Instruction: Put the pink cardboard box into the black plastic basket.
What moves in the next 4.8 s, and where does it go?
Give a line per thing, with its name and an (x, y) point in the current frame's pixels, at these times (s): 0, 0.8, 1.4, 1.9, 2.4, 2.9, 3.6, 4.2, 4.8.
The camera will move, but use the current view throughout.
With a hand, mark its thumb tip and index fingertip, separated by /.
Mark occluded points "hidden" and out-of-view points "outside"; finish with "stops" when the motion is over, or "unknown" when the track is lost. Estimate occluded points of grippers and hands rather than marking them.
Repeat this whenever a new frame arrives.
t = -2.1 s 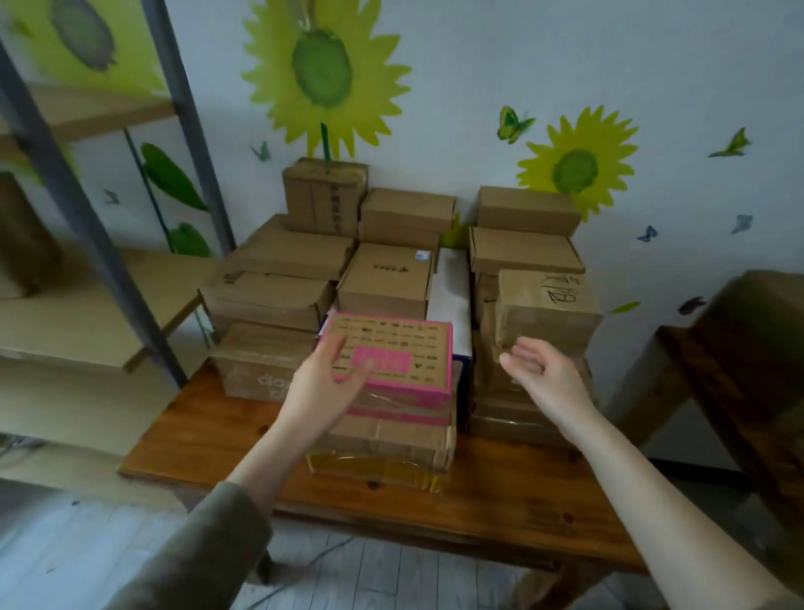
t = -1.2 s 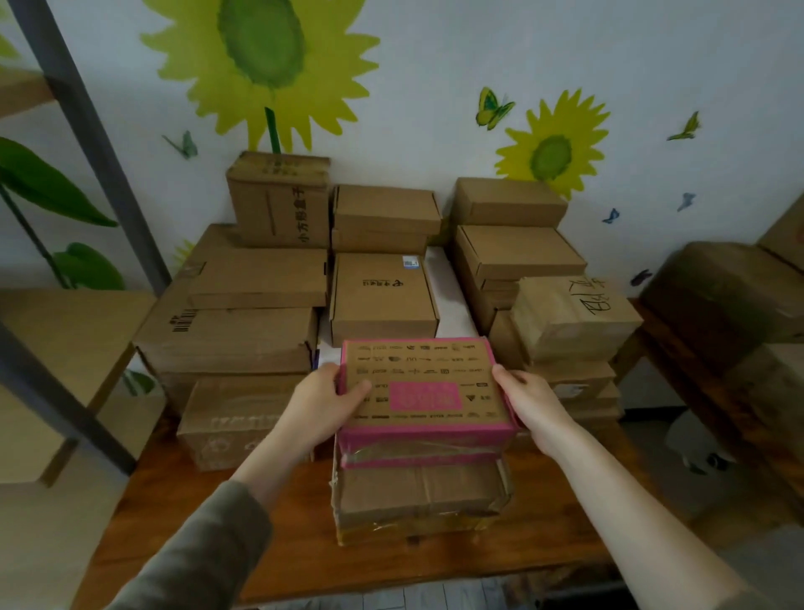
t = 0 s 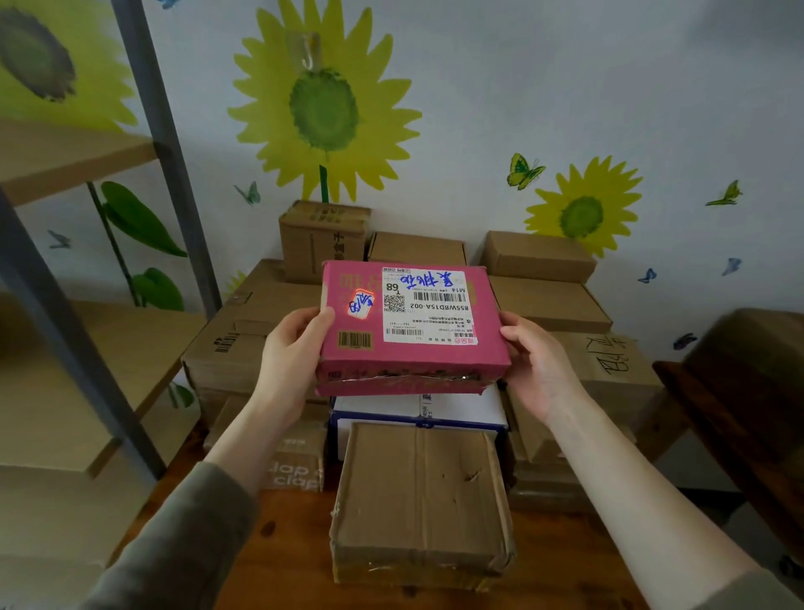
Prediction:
pink cardboard box: (411, 323) (422, 419) outside outside outside outside outside outside outside
left hand: (330, 305)/(336, 308) (336, 378)/(339, 383) outside outside outside outside outside outside outside
right hand: (498, 325)/(489, 314) (531, 412)/(520, 416) outside outside outside outside outside outside outside

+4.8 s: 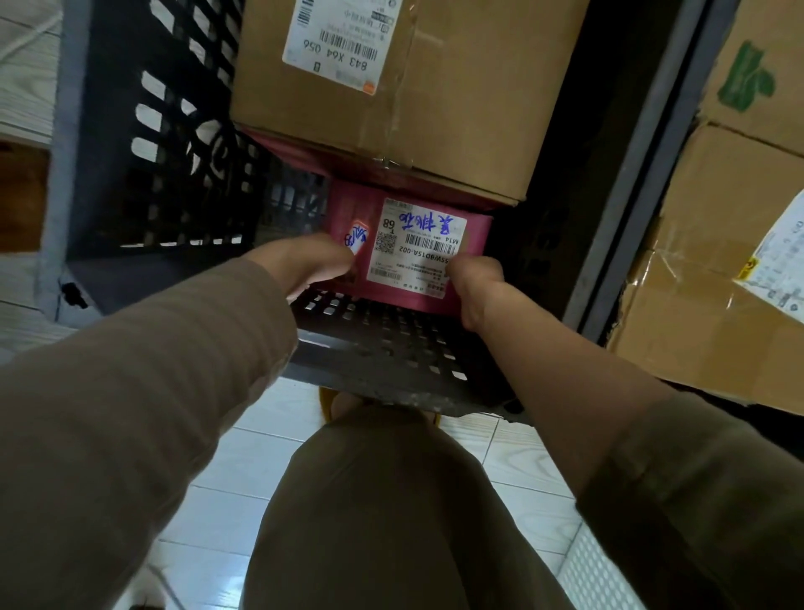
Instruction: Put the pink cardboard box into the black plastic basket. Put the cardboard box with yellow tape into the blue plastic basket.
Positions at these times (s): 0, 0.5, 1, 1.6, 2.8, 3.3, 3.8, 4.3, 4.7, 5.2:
left hand: (351, 268)/(351, 256) (368, 284)/(368, 269) (367, 261)/(364, 263) (205, 219)/(202, 238) unknown
right hand: (453, 267)/(445, 257) (424, 300)/(428, 270) (430, 278)/(426, 262) (654, 92)/(594, 93) unknown

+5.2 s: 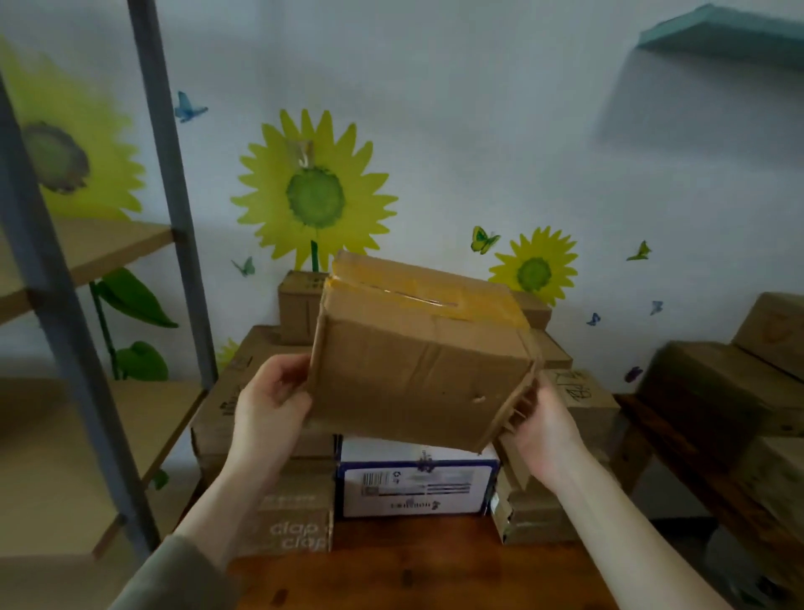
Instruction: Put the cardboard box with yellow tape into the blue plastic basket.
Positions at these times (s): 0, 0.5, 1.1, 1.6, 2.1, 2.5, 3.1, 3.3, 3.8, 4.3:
cardboard box with yellow tape: (423, 352) (412, 376) (407, 403) (455, 466) outside outside outside outside outside hidden
left hand: (311, 387)/(321, 358) (287, 368)/(316, 381) (307, 373)/(326, 380) (364, 417)/(386, 430) (588, 590)/(595, 609) outside outside outside outside unknown
right hand: (522, 364)/(502, 362) (506, 391)/(487, 396) (500, 388)/(481, 397) (560, 475)/(534, 471) outside outside outside outside unknown

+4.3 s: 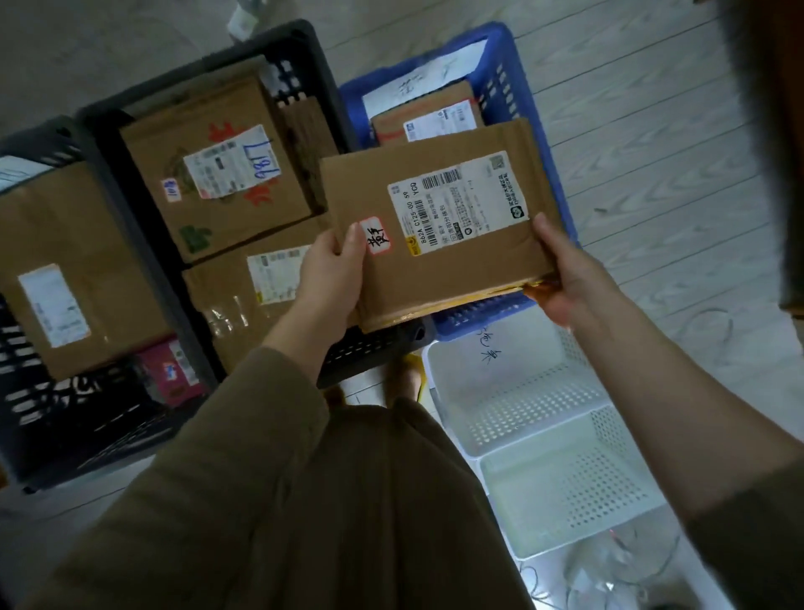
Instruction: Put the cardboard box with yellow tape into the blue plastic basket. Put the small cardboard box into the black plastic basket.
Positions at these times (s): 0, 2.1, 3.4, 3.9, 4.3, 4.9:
cardboard box with yellow tape: (442, 223) (468, 218) (465, 225) stops
left hand: (355, 220)/(364, 229) (425, 238)/(421, 238) (441, 222)/(432, 212) (261, 232)/(253, 214) unknown
right hand: (524, 218)/(522, 232) (515, 218)/(512, 241) (510, 245)/(519, 228) (479, 166)/(482, 148) unknown

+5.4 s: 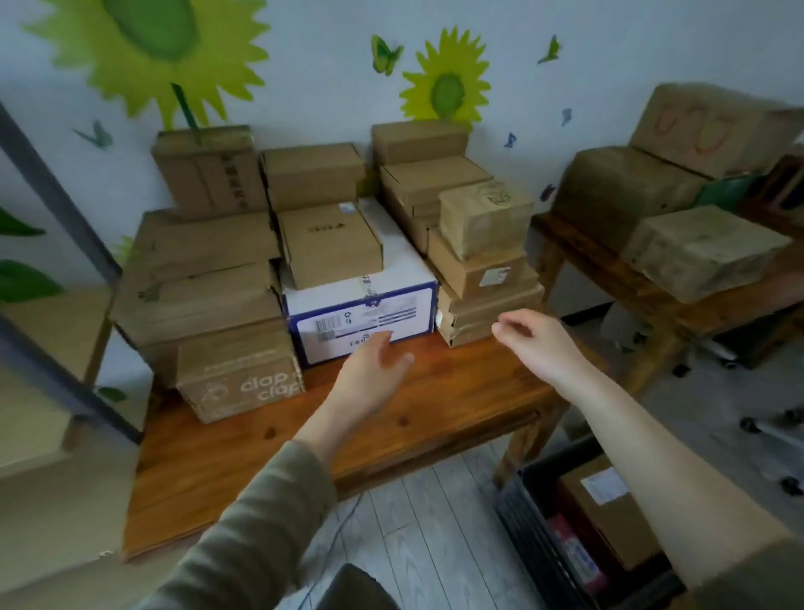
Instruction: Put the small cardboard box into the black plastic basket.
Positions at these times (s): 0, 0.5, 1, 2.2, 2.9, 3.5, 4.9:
small cardboard box: (485, 218) (485, 218) (485, 212) (428, 153) (420, 151) (542, 205) (639, 470)
left hand: (412, 350)/(387, 322) (393, 277)/(368, 260) (467, 202)/(460, 216) (417, 134)/(412, 127) (412, 148)/(402, 120) (518, 186)/(501, 173) (646, 443)/(604, 423)
right hand: (494, 321)/(496, 307) (444, 256)/(447, 246) (533, 162)/(528, 158) (466, 104)/(448, 118) (465, 142)/(456, 127) (595, 198)/(594, 186) (684, 471)/(683, 461)

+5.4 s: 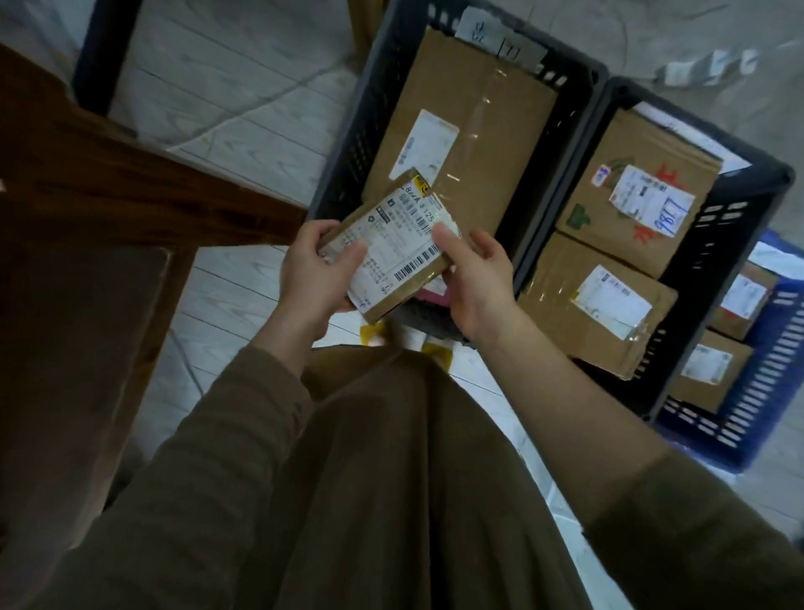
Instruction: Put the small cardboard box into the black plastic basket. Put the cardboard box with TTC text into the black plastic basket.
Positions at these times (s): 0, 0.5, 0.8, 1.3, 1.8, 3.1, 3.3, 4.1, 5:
small cardboard box: (391, 245) (383, 245) (369, 239) (368, 237) (365, 236) (367, 231) (370, 227) (369, 263) (369, 263)
left hand: (357, 241)/(341, 220) (361, 243)/(344, 239) (361, 235)/(347, 230) (363, 241)/(346, 229) (357, 243)/(346, 228) (371, 251)/(363, 245) (375, 239)/(364, 234) (398, 174)/(371, 160) unknown
right hand: (434, 232)/(455, 232) (393, 251)/(389, 253) (378, 242)/(378, 246) (373, 242)/(372, 239) (370, 237)/(376, 246) (381, 250)/(382, 230) (401, 248)/(408, 235) (473, 160)/(483, 152) unknown

